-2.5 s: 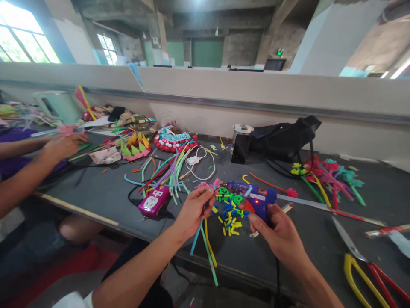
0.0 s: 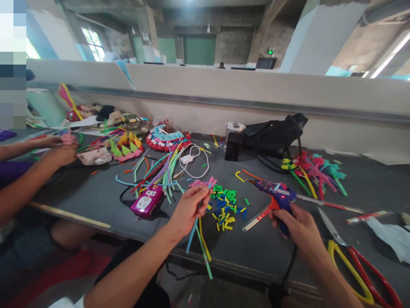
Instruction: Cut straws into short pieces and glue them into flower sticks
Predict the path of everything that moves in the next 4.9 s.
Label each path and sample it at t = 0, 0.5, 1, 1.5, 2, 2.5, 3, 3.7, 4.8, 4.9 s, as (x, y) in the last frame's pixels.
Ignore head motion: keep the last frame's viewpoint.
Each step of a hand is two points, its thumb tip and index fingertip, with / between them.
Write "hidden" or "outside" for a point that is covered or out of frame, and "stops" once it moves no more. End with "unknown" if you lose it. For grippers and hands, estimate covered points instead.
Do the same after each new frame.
blue hot glue gun: (279, 193) (278, 208) stops
blue straw stick with pink flower: (199, 213) (195, 210) (189, 209) (187, 209) (195, 212) (205, 214) (207, 215) (209, 217) (214, 218) (215, 218)
left hand: (210, 188)/(212, 195) (203, 184)/(205, 189) (199, 184)/(201, 190) (195, 183)/(199, 190) (204, 185)/(208, 192) (216, 188)/(216, 195) (221, 192)/(220, 200) (226, 197)/(222, 205) (224, 194)/(225, 202) (224, 195)/(226, 204)
right hand: (273, 209)/(273, 215) (277, 218)/(283, 234) (235, 177)/(235, 181) (203, 176)/(205, 175) (228, 175)/(224, 176) (238, 189)/(234, 188) (235, 191)/(232, 184) (234, 192)/(232, 186) (233, 197)/(232, 189) (230, 200)/(229, 192)

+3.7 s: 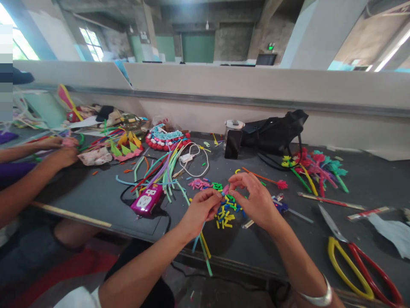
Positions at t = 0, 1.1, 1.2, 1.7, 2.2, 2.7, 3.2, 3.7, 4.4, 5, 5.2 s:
blue straw stick with pink flower: (208, 215) (213, 216) (213, 216) (216, 218) (215, 216) (214, 216) (212, 214) (212, 215) (210, 214) (201, 212) (196, 219)
left hand: (224, 195)/(220, 203) (222, 193)/(224, 200) (222, 194)/(224, 202) (225, 199)/(224, 209) (225, 199)/(225, 206) (224, 198)/(227, 206) (219, 196)/(220, 204) (218, 193)/(218, 205) (219, 192)/(217, 197) (206, 187)/(207, 191) (201, 192)/(203, 196)
right hand: (233, 190)/(231, 184) (231, 195)/(230, 187) (229, 198)/(227, 190) (227, 204)/(226, 197) (226, 202)/(227, 198) (230, 200)/(225, 197) (237, 192)/(236, 197) (253, 190)/(256, 210) (244, 191)/(250, 208) (254, 195)/(255, 202) (237, 207)/(248, 226)

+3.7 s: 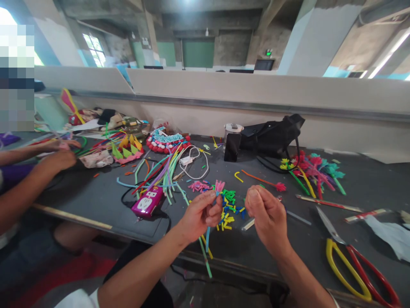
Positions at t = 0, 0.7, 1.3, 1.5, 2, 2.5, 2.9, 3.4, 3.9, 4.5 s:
blue hot glue gun: (282, 207) (282, 207) (282, 207) (282, 207) (282, 207) (282, 207) (282, 207) (282, 207) (272, 207) (283, 198)
blue straw stick with pink flower: (211, 216) (210, 216) (201, 214) (197, 220) (200, 213) (219, 223) (205, 215) (204, 214) (207, 212) (213, 213)
left hand: (217, 195)/(218, 206) (218, 194)/(216, 198) (206, 188)/(207, 193) (201, 194)/(203, 197) (208, 191)/(204, 194) (226, 196)/(227, 201) (211, 188)/(213, 193) (207, 186)/(210, 191) (213, 188)/(213, 189) (219, 187)/(222, 191)
right hand: (251, 191)/(254, 211) (243, 192)/(249, 209) (253, 196)/(253, 203) (236, 208)/(247, 227) (214, 222)/(214, 225) (242, 254)/(241, 260) (235, 211)/(226, 201) (246, 191)/(251, 208) (272, 208)/(283, 222) (283, 211)/(283, 214)

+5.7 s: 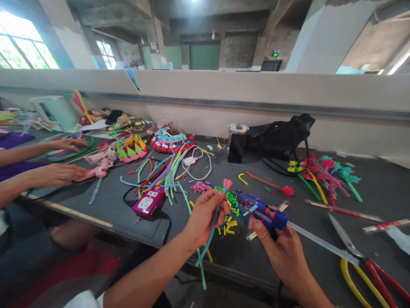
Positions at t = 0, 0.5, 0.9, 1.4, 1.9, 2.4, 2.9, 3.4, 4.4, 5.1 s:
blue hot glue gun: (265, 216) (266, 217) (266, 217) (266, 217) (267, 218) (267, 217) (267, 217) (267, 217) (283, 210) (287, 209)
blue straw stick with pink flower: (213, 223) (214, 224) (214, 224) (213, 225) (211, 225) (209, 225) (208, 225) (206, 227) (204, 222) (204, 223)
short green straw piece: (250, 206) (250, 206) (250, 206) (250, 206) (250, 206) (250, 206) (250, 206) (250, 206) (250, 206) (254, 197)
right hand: (254, 221)/(251, 214) (254, 222)/(253, 215) (254, 222)/(253, 216) (254, 224)/(253, 218) (254, 225)/(255, 219) (255, 225)/(254, 217) (255, 225)/(254, 218) (255, 224)/(253, 217) (278, 218)/(284, 225) (288, 216)/(285, 219)

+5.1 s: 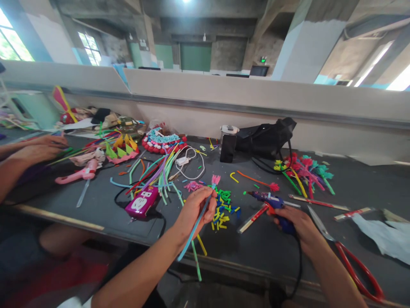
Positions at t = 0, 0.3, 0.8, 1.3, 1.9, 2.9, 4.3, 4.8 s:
blue hot glue gun: (273, 203) (273, 204) (274, 208) (275, 211) stops
blue straw stick with pink flower: (199, 218) (201, 218) (200, 219) (203, 219) (197, 218) (185, 206) (212, 209) (213, 210)
left hand: (213, 189)/(217, 196) (215, 190)/(218, 196) (213, 191)/(218, 197) (216, 191)/(221, 198) (210, 189)/(214, 195) (192, 183)/(196, 189) (222, 190)/(219, 197) (224, 191)/(222, 199)
right hand: (274, 209)/(271, 213) (273, 211)/(273, 214) (275, 214)/(280, 215) (251, 198)/(252, 189) (246, 190)/(243, 189) (208, 188)/(206, 189) (232, 189)/(231, 190) (231, 189)/(231, 189)

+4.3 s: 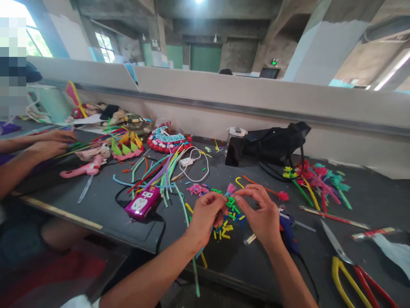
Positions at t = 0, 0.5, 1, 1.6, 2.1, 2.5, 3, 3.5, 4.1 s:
right hand: (239, 196)/(238, 197) (238, 196)/(237, 196) (240, 195)/(239, 196) (240, 195)/(240, 197) (259, 191)/(257, 191) (251, 191)/(252, 198) (242, 198)/(240, 194) (248, 196)/(247, 200) (259, 191)/(261, 180)

